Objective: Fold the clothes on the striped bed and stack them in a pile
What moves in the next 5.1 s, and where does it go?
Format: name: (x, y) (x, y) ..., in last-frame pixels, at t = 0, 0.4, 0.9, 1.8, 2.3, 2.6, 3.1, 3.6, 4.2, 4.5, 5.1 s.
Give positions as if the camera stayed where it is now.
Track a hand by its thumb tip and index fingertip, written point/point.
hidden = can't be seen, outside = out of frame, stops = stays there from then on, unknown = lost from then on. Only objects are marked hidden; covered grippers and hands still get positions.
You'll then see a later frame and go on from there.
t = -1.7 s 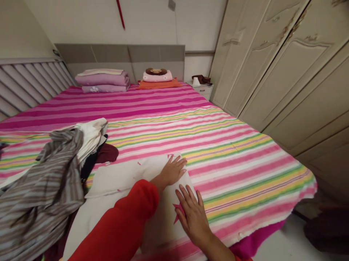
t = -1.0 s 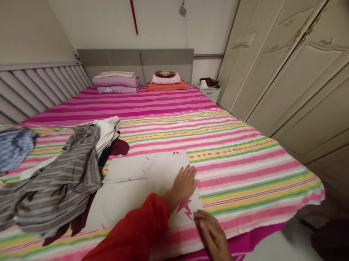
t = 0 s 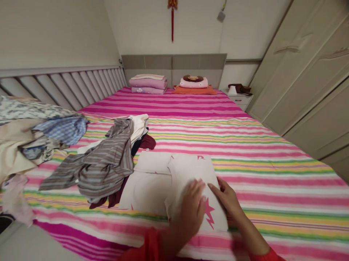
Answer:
white garment with pink stars: (174, 188) (184, 199) (167, 195) (159, 182) (160, 188) stops
left hand: (203, 201)/(205, 187) (193, 174)/(187, 165) (185, 176)/(189, 168) (144, 178)/(145, 179) (162, 182)/(163, 171) (162, 183)/(163, 173) (181, 210)/(190, 200) (179, 220)/(187, 213) (161, 165)/(161, 157) (148, 189)/(145, 177) (157, 207)/(150, 190)
right hand: (210, 183)/(211, 177) (213, 190)/(211, 182) (177, 178)/(185, 161) (151, 213)/(147, 197) (167, 174)/(166, 165) (169, 165)/(168, 158) (170, 165)/(169, 157) unknown

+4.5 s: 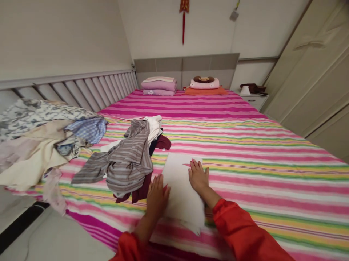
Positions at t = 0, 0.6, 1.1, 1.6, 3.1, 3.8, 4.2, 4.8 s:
white garment with pink stars: (182, 190) (182, 190) (182, 190) (182, 190) (217, 184) (316, 190) (324, 196) (324, 196)
left hand: (167, 187)/(163, 175) (175, 205)/(169, 188) (168, 212)/(176, 206) (199, 222)/(208, 210) (189, 186)/(189, 179) (190, 183)/(188, 175) stops
right hand: (188, 169)/(187, 162) (167, 165)/(165, 159) (179, 164)/(177, 158) (188, 175)/(183, 168) (232, 176)/(227, 165) (343, 189)/(330, 178) (325, 180)/(334, 173) unknown

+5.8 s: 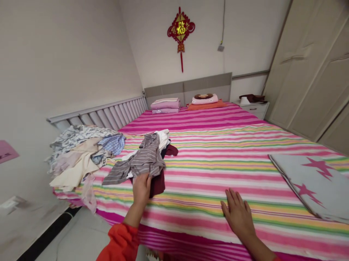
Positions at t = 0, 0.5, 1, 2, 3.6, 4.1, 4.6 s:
grey striped shirt: (143, 159) (167, 188) (177, 197) (201, 209) (199, 207) (203, 206) (207, 217)
left hand: (150, 177)/(152, 174) (218, 217)/(220, 225) (230, 240)/(232, 236) (173, 177)/(175, 171) (174, 209)/(172, 204) unknown
right hand: (223, 200)/(225, 190) (224, 212)/(221, 201) (225, 239)/(218, 235) (280, 236)/(286, 232) (254, 223)/(260, 230) outside (285, 197)/(285, 199)

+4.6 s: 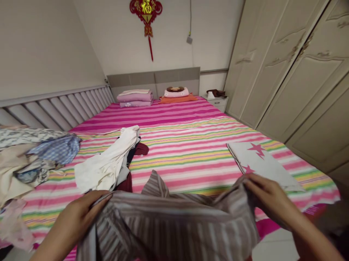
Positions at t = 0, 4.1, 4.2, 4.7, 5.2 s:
grey striped shirt: (172, 225) (180, 167) (178, 167) (174, 175) (174, 174)
left hand: (106, 206)/(108, 201) (130, 182)/(129, 184) (129, 184)/(127, 186) unknown
right hand: (236, 186)/(236, 187) (241, 183)/(243, 189) (242, 185)/(243, 191) (239, 214)/(241, 220) (238, 154)/(239, 159)

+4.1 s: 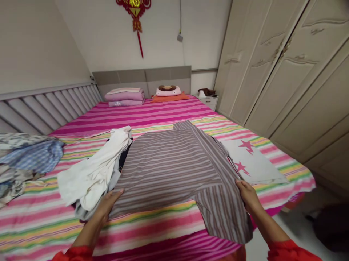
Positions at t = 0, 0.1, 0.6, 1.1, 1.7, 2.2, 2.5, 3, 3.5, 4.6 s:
grey striped shirt: (174, 167) (173, 167) (169, 176) (169, 175) (171, 178) (171, 178) (172, 171) (179, 169) (177, 167) (174, 172)
right hand: (234, 179)/(236, 185) (235, 182)/(236, 187) (234, 210)/(235, 215) (230, 152)/(231, 156) (215, 156)/(215, 151) (208, 165)/(210, 159) stops

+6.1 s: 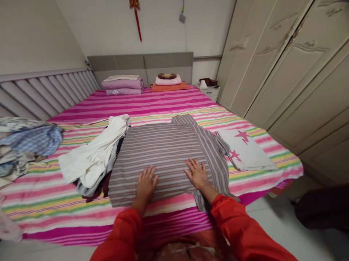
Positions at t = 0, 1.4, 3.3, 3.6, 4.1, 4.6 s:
grey striped shirt: (169, 158) (167, 162) (170, 156) (165, 153) stops
right hand: (186, 169)/(186, 161) (234, 203)/(233, 199) (235, 165)/(231, 165) (210, 128)/(210, 130) (231, 161)/(233, 166) (224, 160)/(233, 166)

